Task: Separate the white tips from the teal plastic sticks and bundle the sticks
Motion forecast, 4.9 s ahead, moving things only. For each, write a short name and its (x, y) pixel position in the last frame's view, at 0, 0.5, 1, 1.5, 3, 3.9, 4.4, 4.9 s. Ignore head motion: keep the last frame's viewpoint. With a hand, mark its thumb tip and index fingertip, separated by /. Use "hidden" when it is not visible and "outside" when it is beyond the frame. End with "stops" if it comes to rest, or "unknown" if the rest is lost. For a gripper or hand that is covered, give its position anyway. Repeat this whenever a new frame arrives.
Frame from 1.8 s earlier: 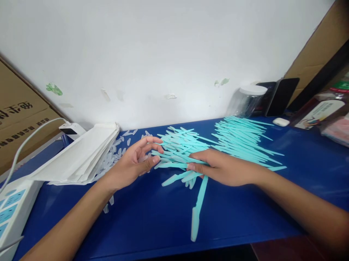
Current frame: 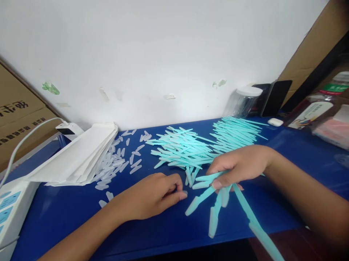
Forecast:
bunch of teal plastic sticks: (220, 188) (217, 187) (206, 180) (206, 181) (197, 188) (187, 142) hidden hidden
translucent white tip: (172, 185) (163, 154) (173, 161) (180, 165) (186, 175) hidden hidden hidden
left hand: (188, 195)/(180, 197) (168, 152)/(169, 161) (175, 158)/(169, 166) (178, 166)/(177, 164) (186, 178)/(188, 173) (158, 148)/(155, 160) (168, 161)/(162, 169) (143, 137)/(138, 143)
right hand: (215, 193)/(224, 197) (210, 191)/(220, 197) (199, 181)/(211, 187) (200, 180)/(208, 187) (191, 187)/(209, 190) (187, 136)/(195, 143) (182, 143)/(181, 143) (203, 127)/(202, 131)

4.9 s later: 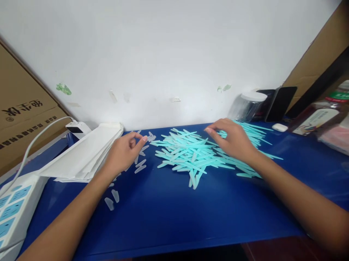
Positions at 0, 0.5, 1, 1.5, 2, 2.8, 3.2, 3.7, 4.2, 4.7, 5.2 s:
left hand: (149, 138)/(144, 144) (150, 150)/(141, 153) (147, 143)/(136, 154) (153, 149)/(136, 147) (151, 152)/(141, 164) (115, 127)/(111, 141) (135, 142)/(126, 151) (142, 150)/(135, 152) (143, 150)/(135, 158) stops
right hand: (207, 130)/(206, 134) (224, 118)/(223, 124) (233, 146)/(236, 125) (233, 139)/(237, 136) (231, 140)/(234, 139) (235, 132)/(237, 133) (255, 149)/(251, 143) (249, 176)/(256, 173) (249, 169)/(257, 171) (250, 172)/(250, 148) (242, 154)/(249, 155)

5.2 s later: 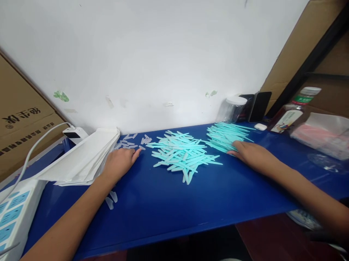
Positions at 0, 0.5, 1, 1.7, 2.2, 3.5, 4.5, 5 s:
bunch of teal plastic sticks: (228, 144) (226, 129) (189, 126) (177, 148) (176, 150) (172, 153) stops
left hand: (141, 150)/(132, 159) (141, 146)/(131, 159) (153, 134)/(141, 146) (155, 142)/(142, 156) (157, 144)/(145, 160) (139, 137)/(145, 158) (144, 138)/(150, 160) (153, 142)/(152, 161)
right hand: (229, 151)/(235, 152) (228, 135)/(238, 138) (190, 128)/(198, 135) (181, 153)/(192, 159) (180, 156)/(191, 161) (175, 159)/(186, 165) (175, 162)/(185, 168) (175, 164)/(185, 169)

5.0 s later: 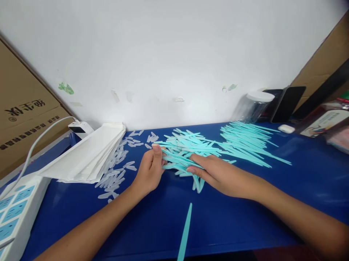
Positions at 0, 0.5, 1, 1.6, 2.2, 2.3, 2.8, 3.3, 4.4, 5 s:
bunch of teal plastic sticks: (183, 159) (185, 156) (186, 157) (186, 164) (189, 169) (190, 169) (197, 183) (198, 186) (196, 181) (196, 166)
handful of translucent white tips: hidden hidden hidden (156, 160) (155, 166) (154, 175) (157, 184) (157, 189) (159, 181) (162, 172)
left hand: (162, 143)/(160, 164) (162, 139)/(156, 163) (170, 146)/(157, 169) (147, 131)/(162, 160) (151, 138)/(171, 165) (158, 142)/(176, 179) (164, 150)/(179, 190) (168, 152)/(179, 199) (170, 154)/(177, 183) (172, 151)/(161, 179)
right hand: (187, 171)/(197, 176) (190, 164)/(203, 169) (190, 167)/(202, 171) (193, 171)/(207, 178) (196, 176)/(210, 182) (199, 175)/(212, 182) (206, 188)/(217, 192) (207, 190)/(220, 197) (207, 187)/(217, 192) (205, 172)/(217, 179)

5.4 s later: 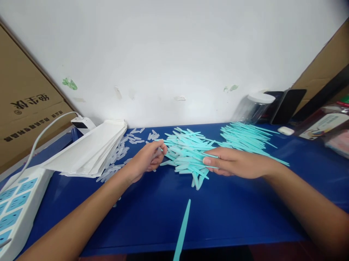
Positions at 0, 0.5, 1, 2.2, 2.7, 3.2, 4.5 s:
bunch of teal plastic sticks: (196, 157) (194, 148) (194, 147) (194, 147) (194, 146) (193, 146) (193, 149)
handful of translucent white tips: (159, 152) (162, 157) (169, 156) (171, 163) (170, 174) (170, 185) hidden
translucent white tip: hidden hidden hidden (186, 183) (186, 183) (186, 183) (185, 170)
left hand: (165, 143)/(164, 154) (173, 149)/(169, 153) (182, 155)/(171, 164) (186, 162)/(185, 172) (185, 163)/(174, 170) (186, 189)/(184, 179) (184, 173)/(173, 184)
right hand: (203, 164)/(218, 171) (200, 154)/(210, 163) (200, 153)/(210, 161) (200, 152)/(211, 161) (200, 152)/(212, 160) (200, 152)/(212, 160) (199, 156)/(212, 161)

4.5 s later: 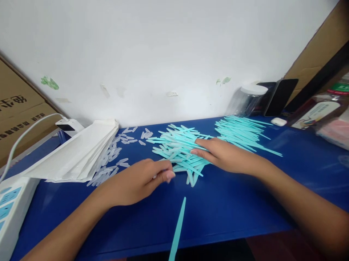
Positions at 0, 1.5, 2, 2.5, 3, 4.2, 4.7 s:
bunch of teal plastic sticks: (185, 146) (194, 134) (193, 138) (190, 137) (194, 133) (187, 145) (186, 145)
right hand: (191, 153)/(205, 157) (199, 139)/(211, 144) (197, 142)/(210, 147) (196, 142)/(208, 148) (197, 137)/(207, 143) (191, 153)/(202, 154) (190, 154)/(200, 155)

